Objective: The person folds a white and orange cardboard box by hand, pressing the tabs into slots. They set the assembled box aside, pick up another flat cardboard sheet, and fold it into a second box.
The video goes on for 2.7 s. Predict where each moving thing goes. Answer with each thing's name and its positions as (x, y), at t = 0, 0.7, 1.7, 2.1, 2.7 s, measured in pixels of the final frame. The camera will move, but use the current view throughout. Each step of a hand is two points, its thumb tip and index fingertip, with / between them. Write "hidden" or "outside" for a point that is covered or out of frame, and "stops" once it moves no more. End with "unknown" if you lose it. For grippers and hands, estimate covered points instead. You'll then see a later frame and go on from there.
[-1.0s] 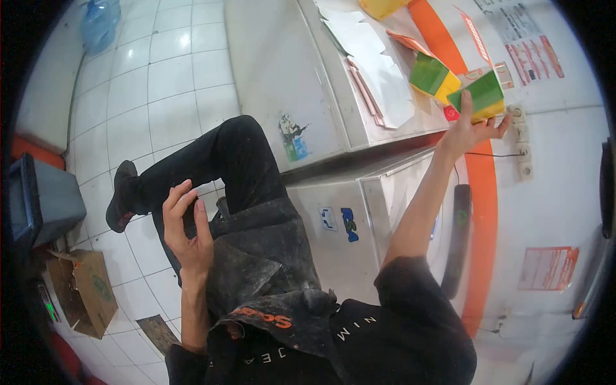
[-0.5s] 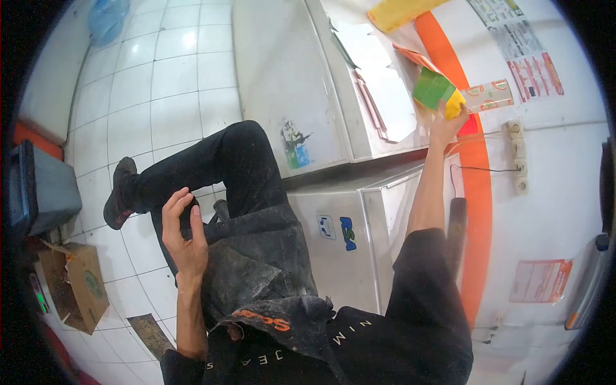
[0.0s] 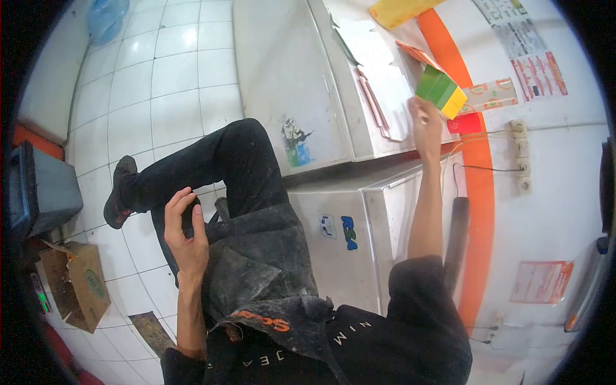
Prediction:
flat white and orange cardboard sheet: (386, 81) (414, 60) (210, 187) (231, 203) (226, 204)
left hand: (196, 209)/(193, 195) (192, 212)/(188, 199) (222, 222)/(222, 214) (249, 226)/(246, 222) (262, 226)/(258, 221)
right hand: (410, 106)/(416, 100) (444, 100)/(436, 99) (281, 208)/(269, 205) (284, 219)/(275, 216) (270, 224)/(274, 219)

